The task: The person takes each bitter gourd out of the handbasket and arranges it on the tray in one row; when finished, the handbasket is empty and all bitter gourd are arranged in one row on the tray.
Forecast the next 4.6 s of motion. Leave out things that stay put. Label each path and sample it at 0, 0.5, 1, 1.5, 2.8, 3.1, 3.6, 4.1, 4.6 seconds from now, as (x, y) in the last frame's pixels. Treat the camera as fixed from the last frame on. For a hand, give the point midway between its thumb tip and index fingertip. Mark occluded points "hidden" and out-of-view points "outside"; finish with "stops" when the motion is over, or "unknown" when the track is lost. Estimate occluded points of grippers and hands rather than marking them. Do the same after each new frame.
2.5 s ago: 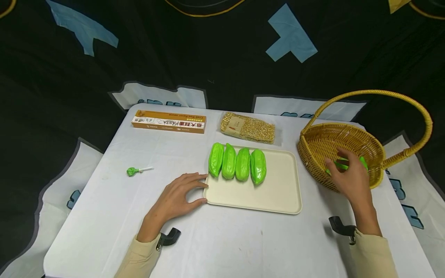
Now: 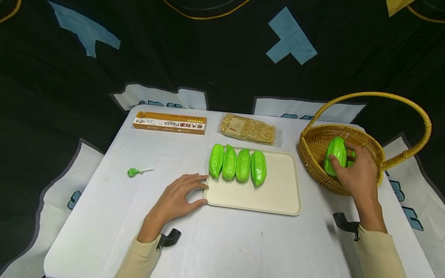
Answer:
green bitter gourd: (335, 155) (321, 158) (301, 164) (283, 170) (272, 173) stops
right hand: (332, 149) (318, 152) (298, 159) (279, 164) (271, 164) (279, 162) (303, 159) (334, 155) (347, 157)

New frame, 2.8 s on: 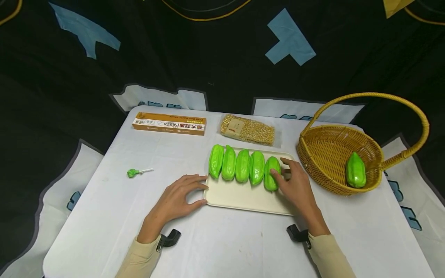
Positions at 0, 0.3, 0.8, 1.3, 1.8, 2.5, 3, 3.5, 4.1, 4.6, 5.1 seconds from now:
green bitter gourd: (356, 171) (356, 171) (356, 171) (356, 171) (355, 168) (352, 167) (348, 169) (347, 163) (342, 159) (321, 164) (302, 170)
right hand: (271, 164) (278, 162) (302, 159) (333, 156) (346, 157) (344, 158) (339, 162) (339, 155) (335, 150) (312, 157) (294, 164)

